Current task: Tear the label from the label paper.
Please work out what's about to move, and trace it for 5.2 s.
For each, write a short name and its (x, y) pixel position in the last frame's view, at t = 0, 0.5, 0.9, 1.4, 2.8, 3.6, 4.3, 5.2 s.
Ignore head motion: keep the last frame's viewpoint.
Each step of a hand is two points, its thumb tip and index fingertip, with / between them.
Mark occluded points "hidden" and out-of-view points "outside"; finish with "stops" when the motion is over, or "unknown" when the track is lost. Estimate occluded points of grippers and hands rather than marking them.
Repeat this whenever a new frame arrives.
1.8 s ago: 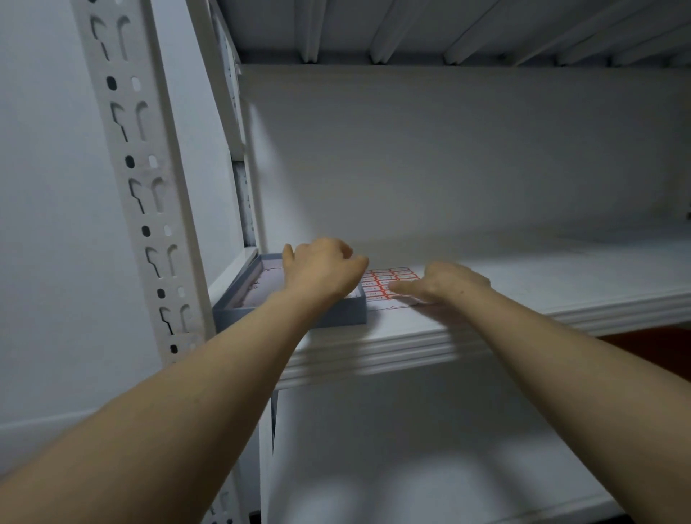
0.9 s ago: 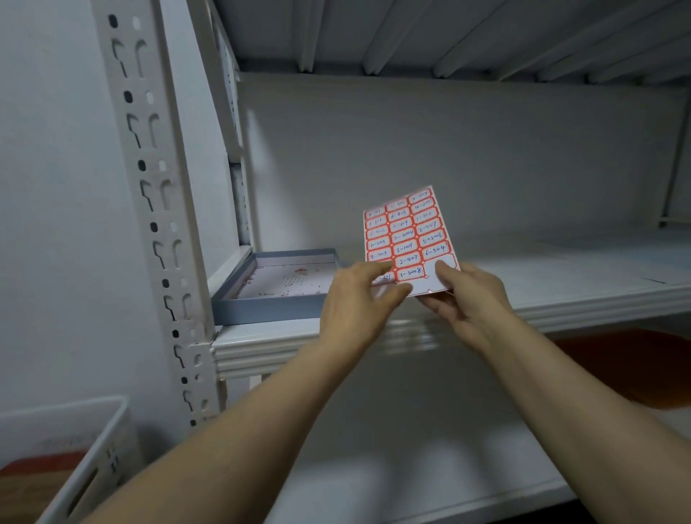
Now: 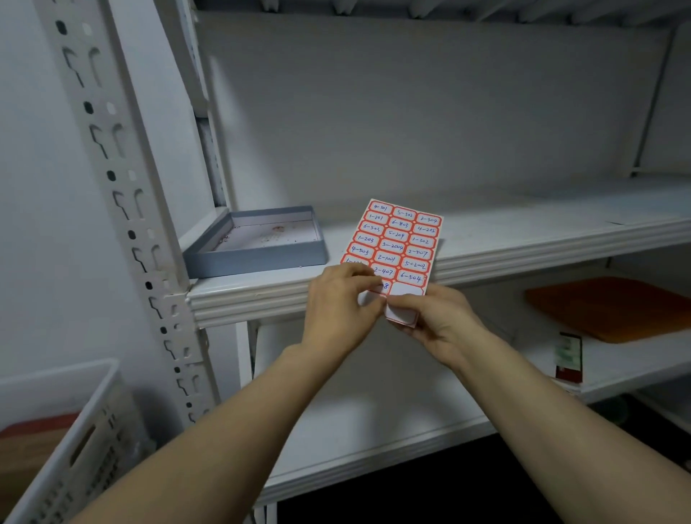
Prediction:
sheet of red-bordered labels: (393, 257) (387, 256) (390, 257) (380, 266) (376, 263) (382, 256) (386, 256) (380, 256)
red-bordered label marked 1-3008: (379, 286) (378, 280) hidden hidden hidden (378, 264) (382, 264) (365, 229)
left hand: (384, 294)/(379, 279) (379, 285)/(376, 278) (377, 283)/(366, 294) (367, 271)/(363, 275) (375, 279)/(381, 266) (371, 267)/(373, 260) (374, 256)/(371, 265) (356, 215)/(363, 221)
right hand: (385, 298)/(388, 285) (386, 291)/(389, 276) (381, 287)/(381, 267) (410, 272)/(433, 234) (384, 283)/(387, 255) (383, 266)/(384, 264) (380, 269)/(384, 259) (400, 241)/(394, 253)

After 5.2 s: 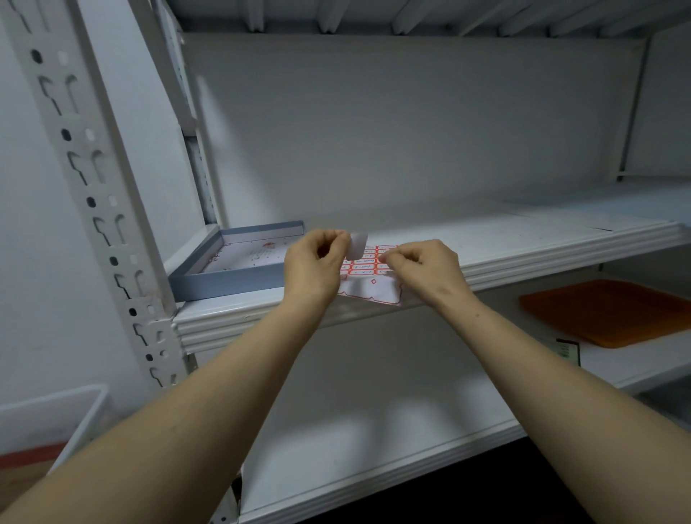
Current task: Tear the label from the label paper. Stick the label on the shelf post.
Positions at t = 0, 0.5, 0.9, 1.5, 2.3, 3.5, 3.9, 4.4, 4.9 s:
red-bordered label marked 1-3008: (353, 245) (365, 243) (334, 245) (196, 317) (137, 310) (145, 305) stops
left hand: (344, 231)/(351, 238) (369, 245)/(366, 240) (304, 237)/(314, 252) (181, 319)/(186, 333) (96, 328)/(99, 306) (128, 303)/(121, 288) (130, 297)/(132, 286) (130, 297)/(127, 282) (127, 293)/(127, 282)
right hand: (389, 256)/(384, 268) (377, 245)/(374, 251) (349, 237)/(344, 252) (208, 318)/(207, 322) (151, 303)/(155, 314) (149, 297)/(150, 310) (148, 296)/(147, 315) (149, 294)/(155, 308) (137, 296)/(160, 283)

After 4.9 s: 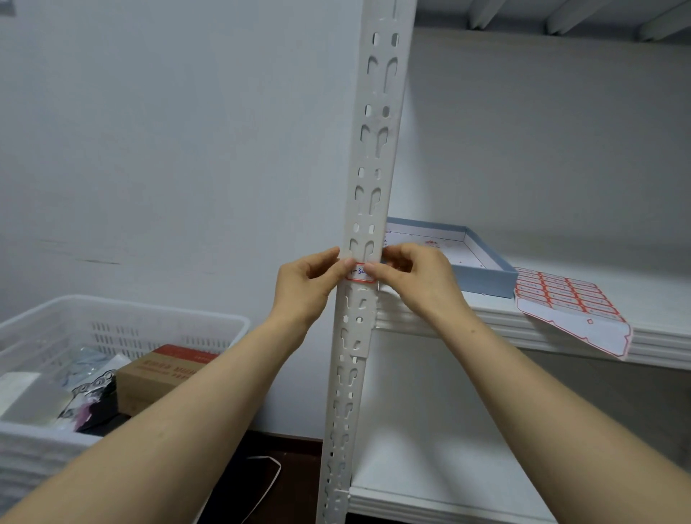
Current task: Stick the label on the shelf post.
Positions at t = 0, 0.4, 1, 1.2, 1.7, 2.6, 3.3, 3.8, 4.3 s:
left hand: (353, 258)/(346, 247) (354, 271)/(356, 252) (361, 274)/(353, 251) (356, 261)/(358, 254) (321, 242)/(349, 255) (352, 259)/(357, 257) (359, 272)/(365, 260) (362, 260)/(368, 264) (352, 268)/(356, 257)
right hand: (361, 263)/(372, 256) (357, 279)/(368, 259) (366, 285)/(364, 261) (359, 268)/(363, 260) (346, 256)/(366, 256) (368, 261)/(362, 262) (358, 273)/(361, 261) (364, 264)/(361, 263) (364, 272)/(359, 261)

